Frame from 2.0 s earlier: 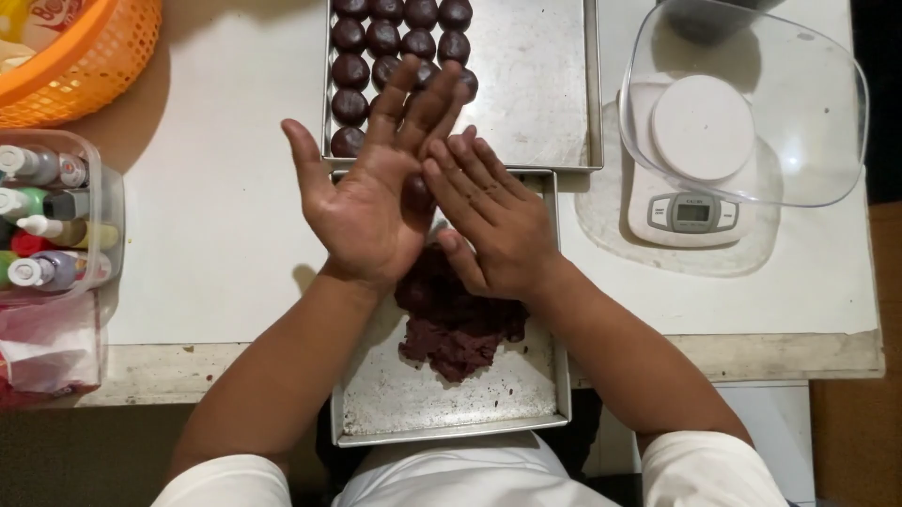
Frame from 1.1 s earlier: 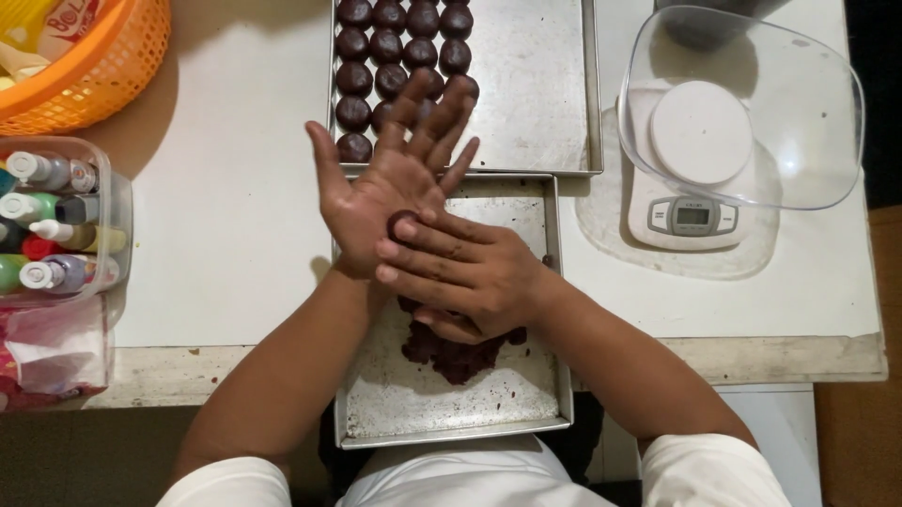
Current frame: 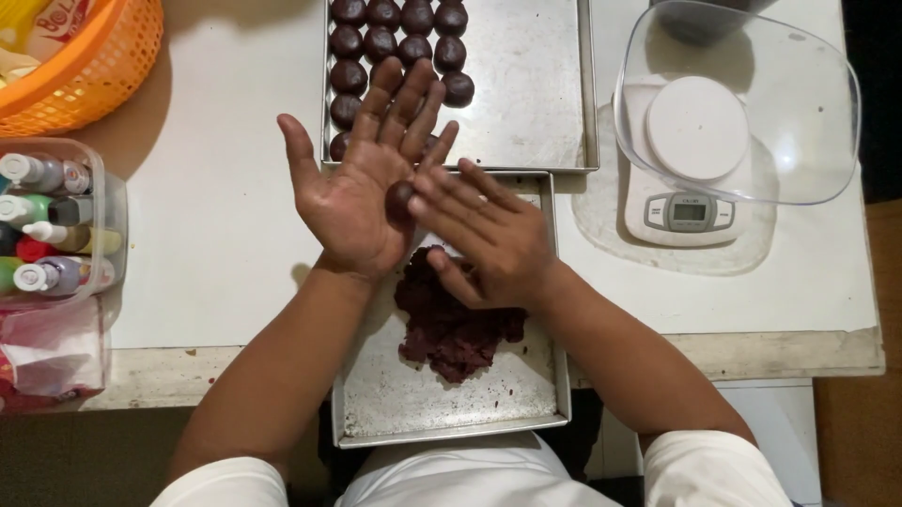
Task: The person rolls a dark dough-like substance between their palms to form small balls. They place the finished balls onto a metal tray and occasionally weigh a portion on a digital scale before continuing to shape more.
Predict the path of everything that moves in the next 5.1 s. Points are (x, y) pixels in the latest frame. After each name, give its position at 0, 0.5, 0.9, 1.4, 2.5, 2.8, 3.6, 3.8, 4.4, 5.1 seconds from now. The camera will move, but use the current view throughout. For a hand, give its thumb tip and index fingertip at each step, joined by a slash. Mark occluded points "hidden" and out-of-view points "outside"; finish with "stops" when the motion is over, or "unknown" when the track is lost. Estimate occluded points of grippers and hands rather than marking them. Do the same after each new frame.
small dark dough ball: (400, 199) (389, 217) hidden hidden (396, 227) (389, 215) (393, 198) (399, 196) (418, 188) (409, 194)
left hand: (283, 122)/(393, 61) (296, 122)/(401, 63) (298, 119)/(407, 65) (316, 129)/(451, 83) (312, 125)/(443, 73) (270, 117)/(377, 51) (268, 124)/(372, 48) (313, 132)/(450, 79) (291, 138)/(409, 60) (302, 122)/(429, 70)
right hand: (426, 252)/(410, 205) (401, 293)/(374, 261) (406, 290)/(380, 248) (413, 286)/(393, 226) (400, 313)/(372, 272) (418, 279)/(390, 240) (409, 272)/(391, 226) (412, 268)/(401, 211) (434, 230)/(429, 173) (415, 239)/(415, 173)

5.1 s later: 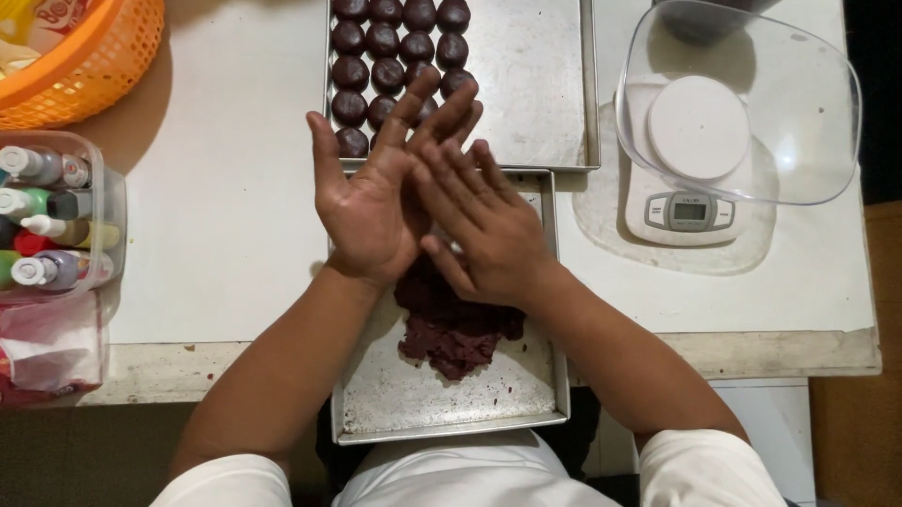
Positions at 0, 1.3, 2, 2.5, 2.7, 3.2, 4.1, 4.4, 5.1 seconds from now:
small dark dough ball: (413, 194) hidden (407, 189) (385, 212) (405, 189) (390, 212) hidden hidden (380, 209)
left hand: (308, 122)/(434, 71) (283, 121)/(395, 61) (282, 127)/(398, 63) (286, 123)/(400, 62) (282, 128)/(400, 59) (285, 124)/(402, 63) (282, 120)/(401, 63) (321, 123)/(455, 83) (276, 111)/(382, 57)
right hand: (418, 239)/(419, 174) (411, 289)/(387, 240) (415, 243)/(416, 167) (398, 299)/(378, 234) (412, 241)/(416, 167) (403, 281)/(393, 213) (395, 290)/(383, 217) (399, 299)/(386, 229) (390, 302)/(365, 248)

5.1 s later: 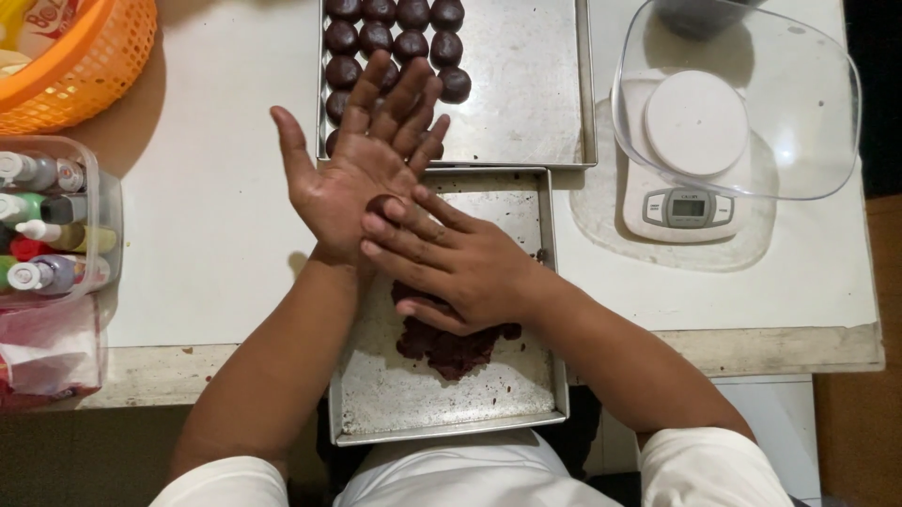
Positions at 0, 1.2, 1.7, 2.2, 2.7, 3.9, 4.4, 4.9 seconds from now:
small dark dough ball: (381, 210) (389, 213) (400, 198) (410, 184) (390, 211) (397, 214) (410, 190) (407, 183)
left hand: (275, 113)/(381, 56) (289, 113)/(407, 63) (301, 125)/(438, 74) (275, 124)/(389, 59) (287, 120)/(404, 63) (296, 121)/(419, 66) (292, 132)/(423, 66) (278, 126)/(402, 61)
right hand: (392, 304)/(366, 249) (397, 302)/(366, 262) (416, 236)/(409, 177) (420, 227)/(417, 172) (399, 304)/(369, 252) (399, 305)/(373, 258) (416, 240)/(417, 169) (413, 236)/(414, 165)

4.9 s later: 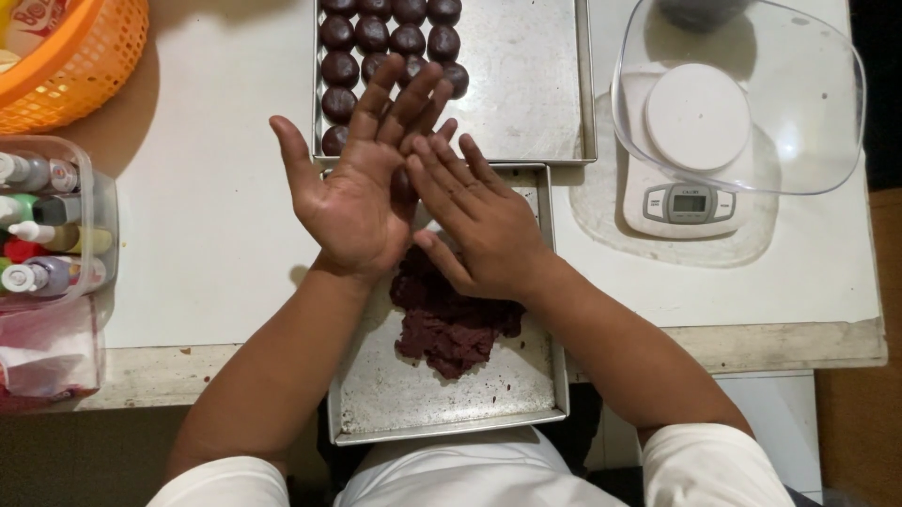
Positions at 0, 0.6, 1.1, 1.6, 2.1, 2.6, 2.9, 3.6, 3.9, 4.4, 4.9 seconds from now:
small dark dough ball: (404, 183) (397, 192) (391, 198) (406, 177) (385, 198) (382, 203) (380, 206) (405, 174) (403, 179) (399, 188) (382, 202)
left hand: (272, 127)/(397, 59) (275, 119)/(394, 59) (278, 127)/(410, 63) (269, 126)/(392, 57) (258, 126)/(371, 57) (272, 124)/(391, 57) (263, 122)/(370, 58) (262, 129)/(395, 71) (271, 129)/(413, 73) (260, 126)/(388, 61) (261, 124)/(375, 61)
right hand: (411, 236)/(412, 164) (396, 300)/(371, 238) (403, 265)/(392, 192) (416, 222)/(417, 151) (403, 260)/(390, 201) (402, 285)/(377, 227) (399, 285)/(373, 237) (419, 213)/(416, 153) (403, 250)/(394, 183) (413, 230)/(406, 178) (399, 267)/(384, 211)

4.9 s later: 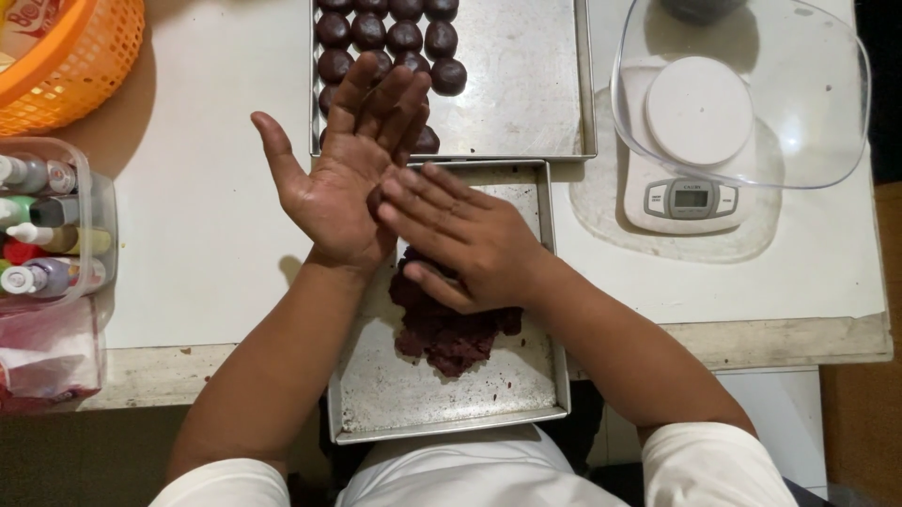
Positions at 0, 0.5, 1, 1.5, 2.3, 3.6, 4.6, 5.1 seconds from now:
small dark dough ball: (381, 203) (381, 200) (397, 179) (382, 198) hidden (376, 202) (391, 176) (399, 165)
left hand: (257, 126)/(372, 61) (264, 126)/(384, 61) (258, 124)/(381, 60) (264, 121)/(380, 65) (274, 120)/(401, 70) (260, 110)/(369, 50) (228, 132)/(334, 47) (214, 135)/(324, 44)
right hand: (398, 268)/(383, 212) (400, 270)/(380, 209) (410, 223)/(406, 161) (402, 262)/(386, 193) (397, 282)/(378, 212) (393, 306)/(364, 245) (423, 215)/(407, 170) (424, 207)/(419, 153)

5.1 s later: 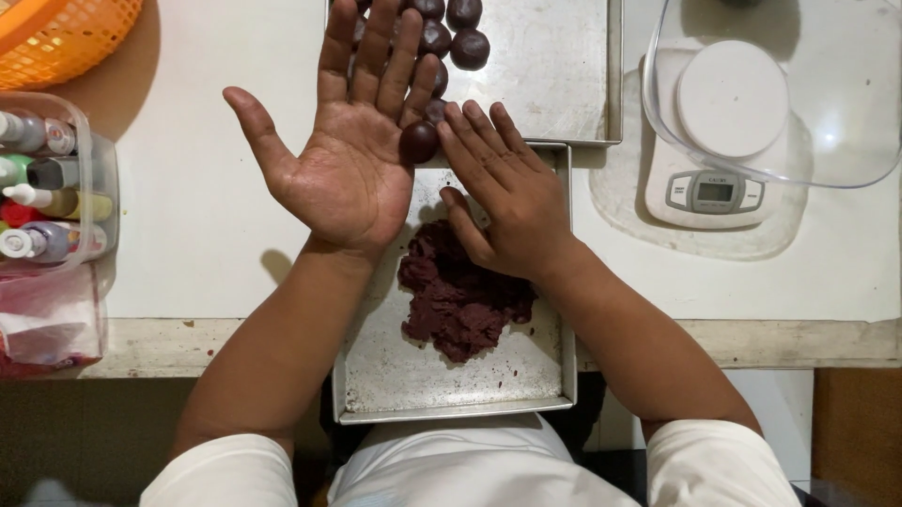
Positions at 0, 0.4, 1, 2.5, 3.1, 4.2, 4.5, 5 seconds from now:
small dark dough ball: (419, 142) (438, 140) (445, 173) hidden hidden (390, 183) stops
left hand: (227, 99)/(346, 6) (248, 110)/(377, 17) (293, 86)/(417, 29) (314, 90)/(453, 64) (284, 97)/(420, 48) (280, 98)/(415, 47) (282, 98)/(418, 51) (291, 94)/(424, 49)
right hand: (441, 187)/(440, 130) (446, 182)/(453, 113) (444, 186)/(458, 150) (415, 259)/(396, 204) (404, 245)/(385, 191) (394, 257)/(392, 171) (400, 258)/(397, 172) (392, 258)/(388, 173)

